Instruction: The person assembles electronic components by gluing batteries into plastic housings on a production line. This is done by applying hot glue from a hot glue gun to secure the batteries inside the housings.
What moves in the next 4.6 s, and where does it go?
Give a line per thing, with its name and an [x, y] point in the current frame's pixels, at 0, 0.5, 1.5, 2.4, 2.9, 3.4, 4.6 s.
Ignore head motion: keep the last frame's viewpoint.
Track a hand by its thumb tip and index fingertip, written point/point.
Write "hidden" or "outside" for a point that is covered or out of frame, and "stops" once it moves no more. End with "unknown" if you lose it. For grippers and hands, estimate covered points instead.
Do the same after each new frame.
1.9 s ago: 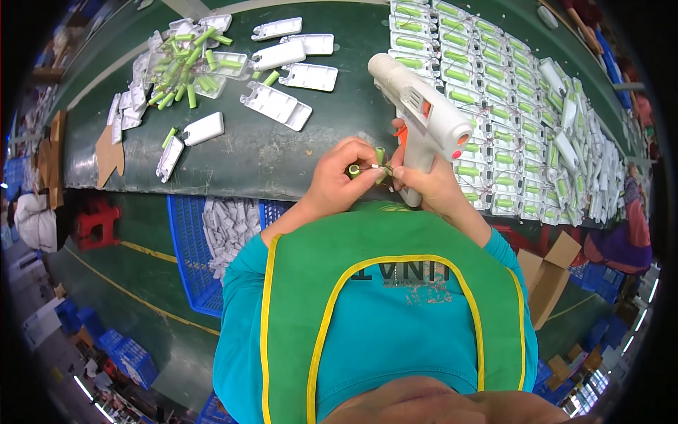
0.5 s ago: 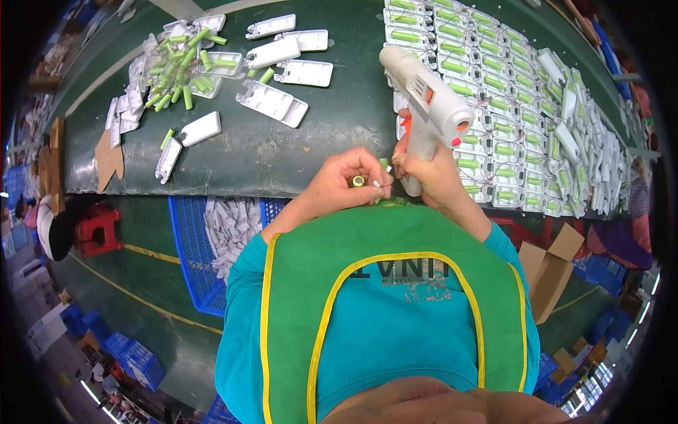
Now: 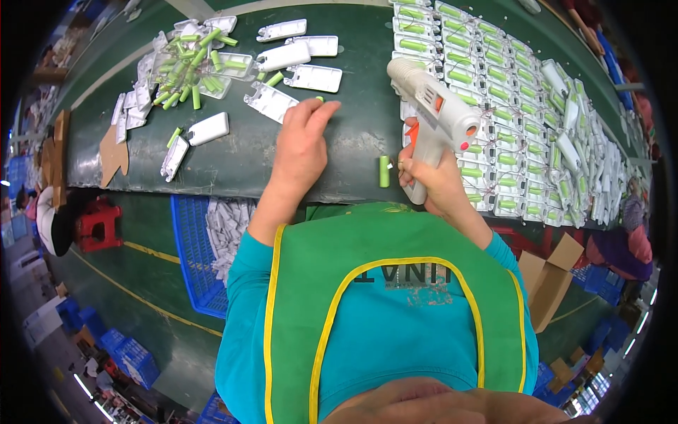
white hot glue gun: [434, 106] [438, 102] [515, 162] [488, 159] [488, 158] [516, 152] [471, 162]
green battery with wires: [320, 148] [274, 111] [365, 106] [422, 113] stops
green battery with wires: [319, 101] [349, 130] stops
left hand: [311, 130]/[334, 103] [294, 103]/[300, 82] [358, 112]/[361, 101] [415, 114]/[414, 110] [416, 114]/[414, 110] [428, 137]/[432, 141] [428, 199]/[436, 202]
right hand: [406, 163]/[408, 123] [414, 162]/[413, 119] [502, 213]/[491, 169] [476, 197]/[469, 173] [476, 196]/[470, 178] [493, 194]/[487, 154] [451, 188]/[465, 161]

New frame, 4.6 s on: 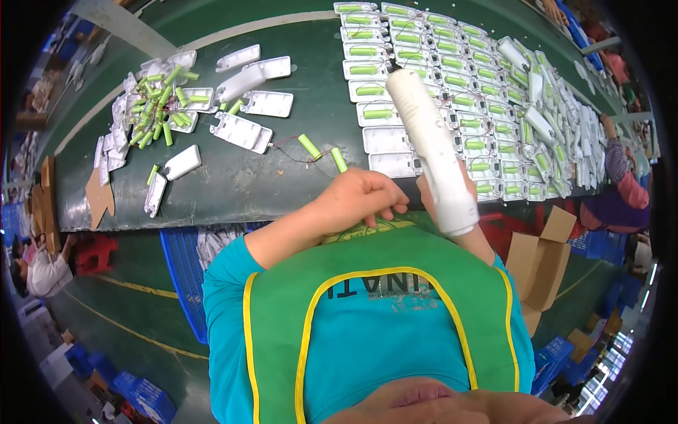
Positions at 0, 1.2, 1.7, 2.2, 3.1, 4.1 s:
white hot glue gun: [434, 154] [446, 170] [456, 172] [459, 175] [462, 169] [373, 100]
green battery with wires: [339, 160] [351, 141] [388, 137] [384, 139] [383, 135] hidden
left hand: [396, 198]/[405, 199] [354, 149]/[356, 133] [384, 144]/[380, 133] [380, 145]/[379, 138] [381, 141]/[379, 127] [404, 186]/[396, 166]
right hand: [419, 183]/[429, 153] [446, 204]/[442, 187] [456, 204]/[451, 185] [454, 213]/[451, 188] [455, 203]/[452, 189] unknown

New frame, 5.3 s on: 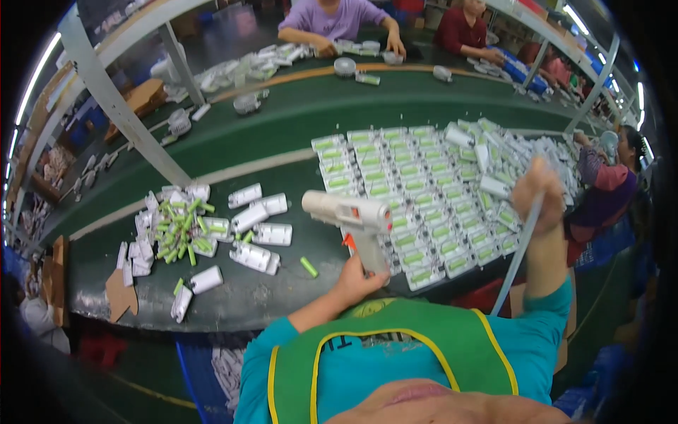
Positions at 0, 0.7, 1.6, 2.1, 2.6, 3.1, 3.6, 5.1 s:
white hot glue gun: [352, 215] [372, 220] [403, 227] [434, 234] [428, 259] [429, 262] [432, 263] [450, 266]
green battery with wires: [308, 266] [308, 266] [308, 266] [308, 266] [308, 266] [308, 266] [312, 268] [376, 267]
translucent glue stick: [519, 252] [482, 212] [502, 244] [523, 240] [523, 265] [525, 267] [524, 252] [541, 262]
left hand: [386, 275]/[383, 261] [401, 289]/[398, 273] [415, 302]/[408, 277] [377, 280]/[369, 275] [363, 254]/[361, 253] [361, 255]/[360, 253] [306, 271]/[312, 261] [373, 273]/[370, 267]
right hand: [548, 170]/[541, 179] [499, 206]/[487, 200] [474, 244]/[469, 222] [436, 271]/[422, 248] [431, 286]/[424, 269] [431, 287]/[426, 274] [442, 289]/[428, 272] [456, 296]/[445, 277]

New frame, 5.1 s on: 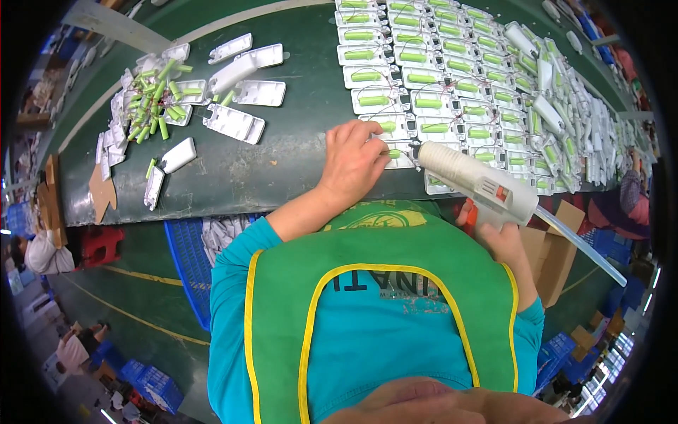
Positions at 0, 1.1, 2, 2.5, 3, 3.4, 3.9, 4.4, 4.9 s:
white hot glue gun: [482, 185] [468, 188] [480, 147] [455, 96] [444, 94] [466, 136] [487, 179] [487, 193] [479, 193]
translucent glue stick: [581, 245] [574, 236] hidden hidden hidden hidden [568, 258] [573, 261] [571, 252]
white plastic housing: [230, 122] [230, 122] [267, 139] [233, 151] [233, 144] [255, 149] [342, 191] [392, 178] [388, 173]
white plastic housing: [251, 129] [251, 129] [259, 145] [263, 153] [264, 148] [272, 167] [340, 218] [392, 203] [384, 199]
left hand: [384, 159]/[383, 152] [381, 158]/[384, 143] [291, 168]/[277, 158] [259, 161]/[248, 164] [259, 154]/[245, 157] [253, 168]/[247, 156] [326, 204]/[319, 200] [384, 192]/[377, 183] [373, 190]/[371, 175]
right hand: [479, 227]/[471, 195] [464, 230]/[462, 197] [497, 185]/[468, 159] [486, 141]/[459, 138] [472, 121]/[435, 118] [490, 189]/[459, 159] [503, 219]/[468, 190] [499, 233]/[469, 206] [487, 236]/[464, 206]

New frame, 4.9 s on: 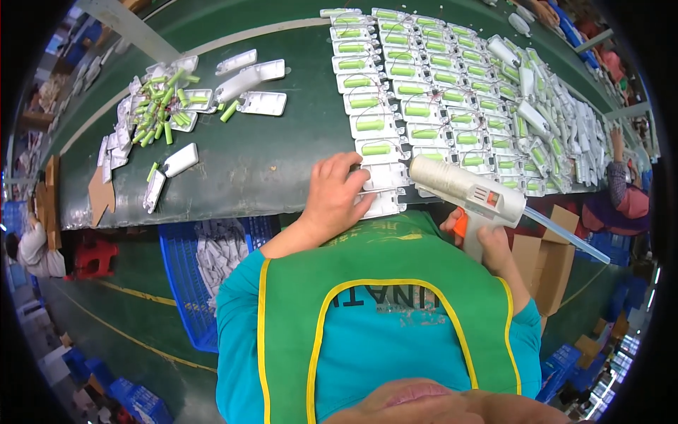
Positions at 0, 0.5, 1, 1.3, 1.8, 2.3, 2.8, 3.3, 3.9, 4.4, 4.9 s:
white hot glue gun: [470, 191] [453, 200] [450, 202] [459, 200] [474, 191] [477, 192] [474, 190] [469, 197] [477, 196] [486, 180] [475, 164]
translucent glue stick: [568, 234] [562, 230] [563, 240] [569, 233] [567, 217] [565, 219] [564, 220] [559, 226] [563, 227] [563, 217] [559, 204]
white plastic housing: [379, 204] [293, 181] [274, 162] stops
white housing with green battery: [340, 13] hidden hidden hidden [334, 5] [336, 8] [354, 11] [354, 20] stops
left hand: [369, 196]/[366, 180] [282, 180]/[274, 175] [262, 161]/[253, 152] [256, 145]/[248, 134] [315, 19]/[314, 15] [319, 19]/[321, 17] [337, 15]/[337, 16] [337, 29]/[332, 28] [337, 21]/[341, 18] [239, 42]/[235, 43] [229, 118]/[225, 114]
right hand: [482, 230]/[458, 207] [459, 238]/[447, 216] [448, 241]/[449, 219] [458, 240]/[453, 215] [487, 229]/[460, 203] [487, 228]/[464, 200] [483, 227]/[464, 199] [475, 236]/[457, 207] [483, 235]/[463, 202] [496, 224]/[468, 198] [497, 205]/[461, 189]

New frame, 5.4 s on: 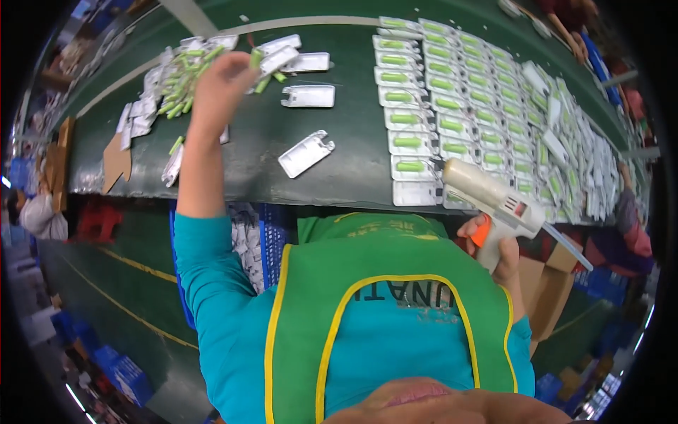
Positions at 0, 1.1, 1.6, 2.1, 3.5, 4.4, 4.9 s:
white hot glue gun: [496, 201] [478, 227] [479, 227] [481, 225] [497, 161] [378, 106] [358, 151]
translucent glue stick: [568, 246] [563, 271] [565, 269] [565, 266] [555, 232] [478, 187] [447, 215]
green battery with wires: [255, 59] [417, 190] [416, 190] [415, 189] [415, 191] [415, 191] hidden
left hand: [267, 76]/[266, 69] [404, 194]/[403, 192] [405, 195]/[404, 193] [401, 192]/[398, 188] [389, 187]/[376, 184] [380, 196]/[361, 169] [358, 216]/[350, 167]
right hand: [509, 241]/[478, 219] [481, 259]/[474, 233] [479, 257]/[473, 235] [480, 255]/[475, 235] [498, 209]/[469, 173] [457, 240]/[453, 232] [435, 232]/[431, 232]

